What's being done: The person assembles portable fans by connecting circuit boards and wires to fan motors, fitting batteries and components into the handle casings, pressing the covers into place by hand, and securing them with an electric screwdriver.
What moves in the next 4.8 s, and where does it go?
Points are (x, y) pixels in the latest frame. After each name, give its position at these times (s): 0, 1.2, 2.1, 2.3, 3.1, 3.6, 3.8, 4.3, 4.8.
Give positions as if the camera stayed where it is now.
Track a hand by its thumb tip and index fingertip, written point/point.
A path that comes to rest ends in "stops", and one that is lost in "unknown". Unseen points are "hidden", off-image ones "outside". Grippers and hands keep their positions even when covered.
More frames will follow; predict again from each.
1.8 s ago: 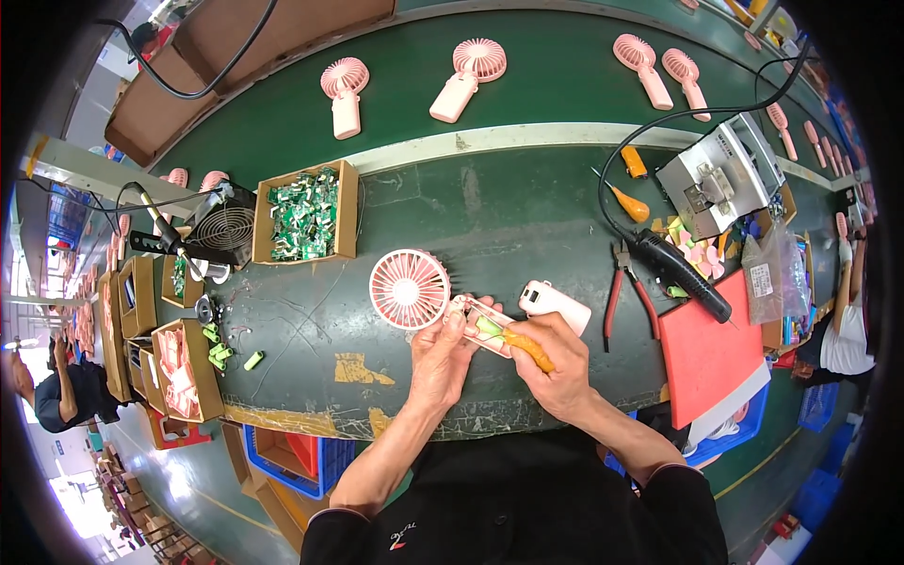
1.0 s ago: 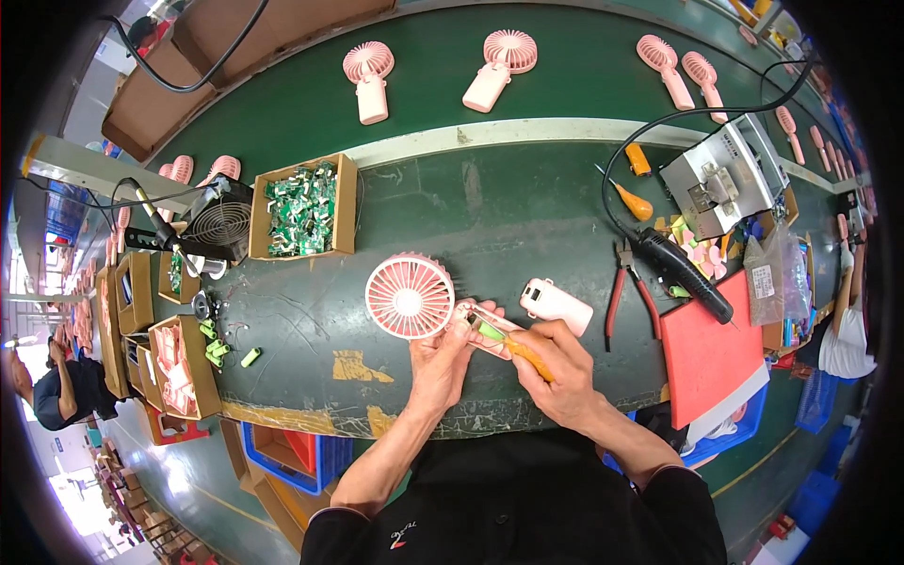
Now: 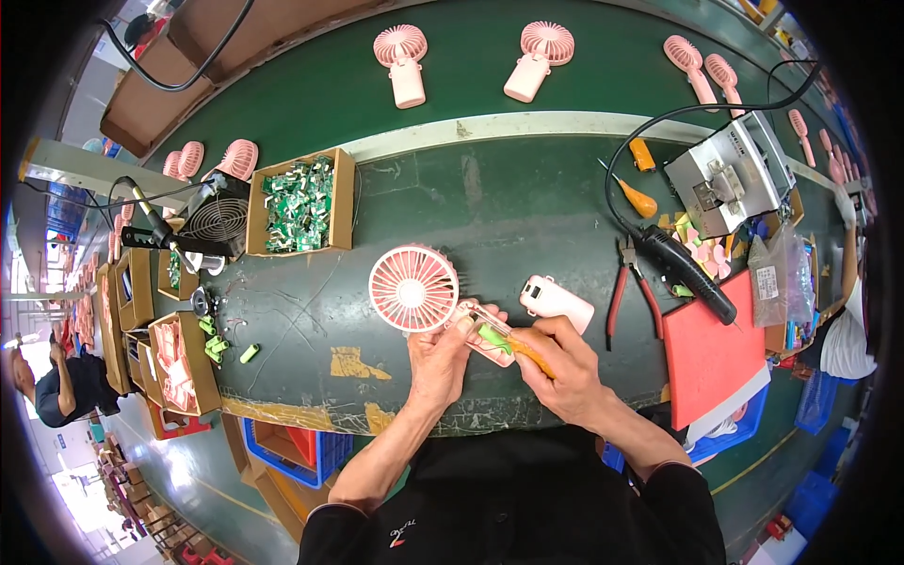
pink handheld fan: (439, 307) (443, 307) (455, 299) (461, 295) stops
pink handle cover: (557, 302) (557, 302) (557, 302) (550, 296) (548, 314) (536, 314) (529, 310) (539, 303) (549, 305)
orange-handled pry tool: (525, 352) (539, 350) (716, 272) stops
left hand: (467, 320)/(477, 301) (467, 319)/(478, 306) (476, 309)/(486, 306) (479, 305)/(488, 301) (481, 300)/(492, 298) stops
right hand: (525, 353)/(518, 335) (529, 355)/(525, 333) (655, 271)/(659, 246) (567, 320)/(570, 282) (550, 340)/(561, 297) (540, 338)/(547, 297) (531, 336)/(537, 295) (537, 330)/(543, 292) (547, 332)/(549, 297)

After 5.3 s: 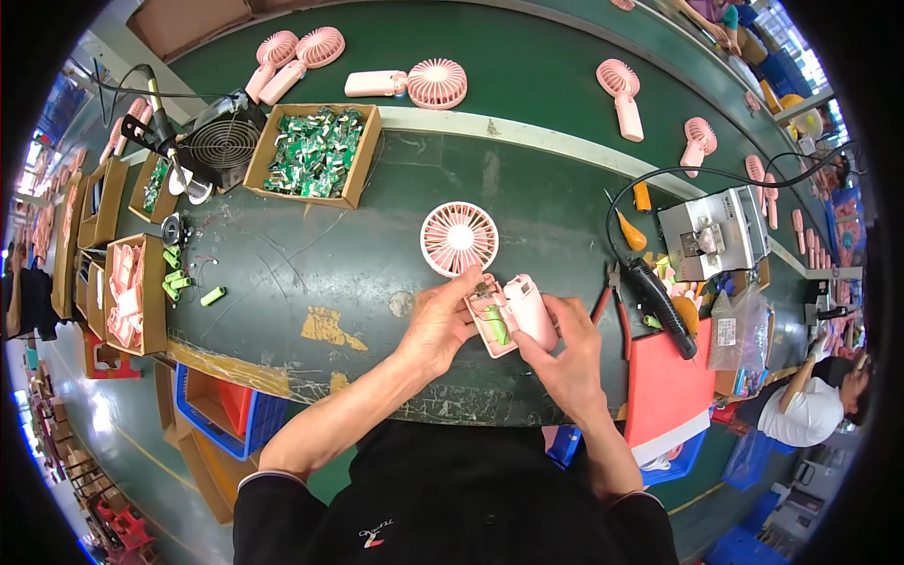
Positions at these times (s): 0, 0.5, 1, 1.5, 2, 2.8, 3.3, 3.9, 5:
pink handheld fan: (470, 271) (479, 269) (476, 262) (480, 268) (464, 262) (471, 261) (449, 290) (400, 246) (479, 242)
pink handle cover: (530, 312) (506, 309) (502, 301) (506, 302) (485, 297) (495, 312) (480, 335) (401, 297) (448, 293)
left hand: (475, 269)/(487, 279) (467, 256)/(500, 276) (478, 259)/(502, 272) (495, 275)/(502, 277) (473, 269)/(481, 269) (479, 283)/(491, 262) (474, 328)/(478, 297) (425, 304)/(419, 278) (460, 313)/(447, 253)
right hand: (526, 336)/(542, 300) (508, 325)/(522, 291) (505, 322)/(523, 296) (504, 324)/(524, 303) (488, 322)/(503, 300) (493, 376)/(489, 338) (459, 373)/(459, 361) (514, 233)/(514, 216) (449, 314)/(448, 272)

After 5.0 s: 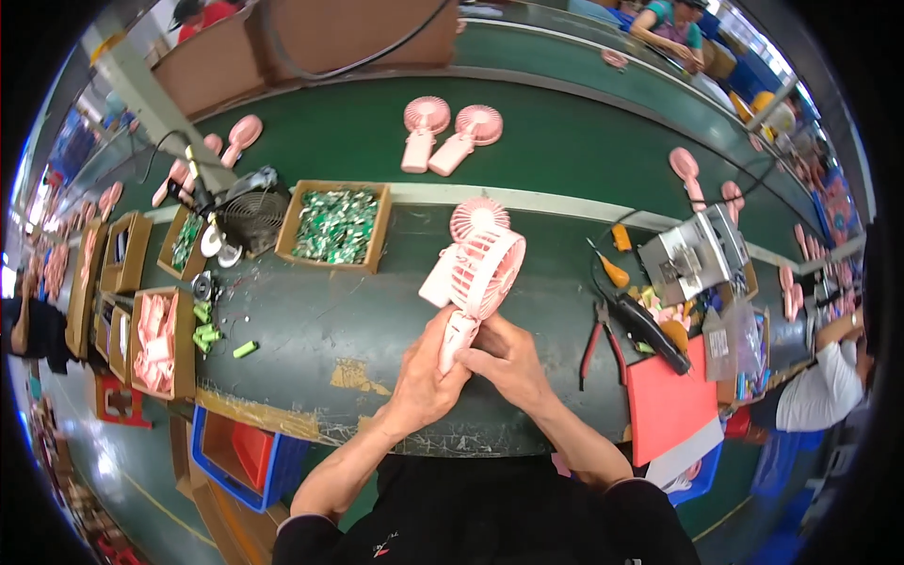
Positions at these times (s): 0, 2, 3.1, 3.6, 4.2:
pink handheld fan: (476, 297) (507, 314) (518, 324) (503, 324) (524, 300)
pink handle cover: (455, 340) (498, 358) hidden hidden hidden
black electric screwdriver: (651, 332) (651, 332) (642, 319) (720, 265) (726, 220)
left hand: (466, 357)/(450, 309) (508, 376)/(509, 373) (526, 371)/(519, 342) (517, 368)/(508, 340) (539, 342)/(532, 318)
right hand: (457, 357)/(453, 324) (503, 349)/(488, 338) (639, 334)/(649, 304) (755, 251)/(729, 223) (725, 192)/(719, 197)

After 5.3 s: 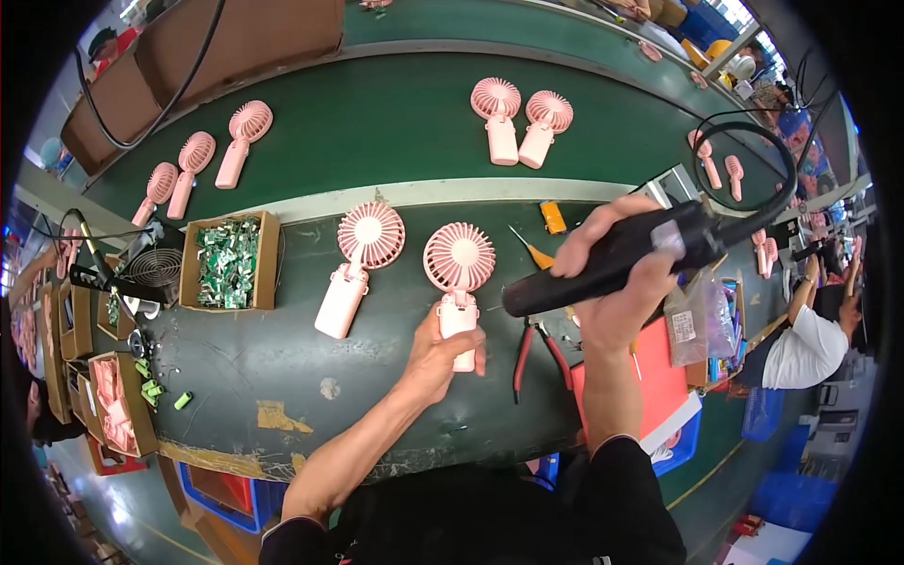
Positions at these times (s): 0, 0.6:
right hand: (668, 255)/(623, 196) (548, 272)/(575, 213)

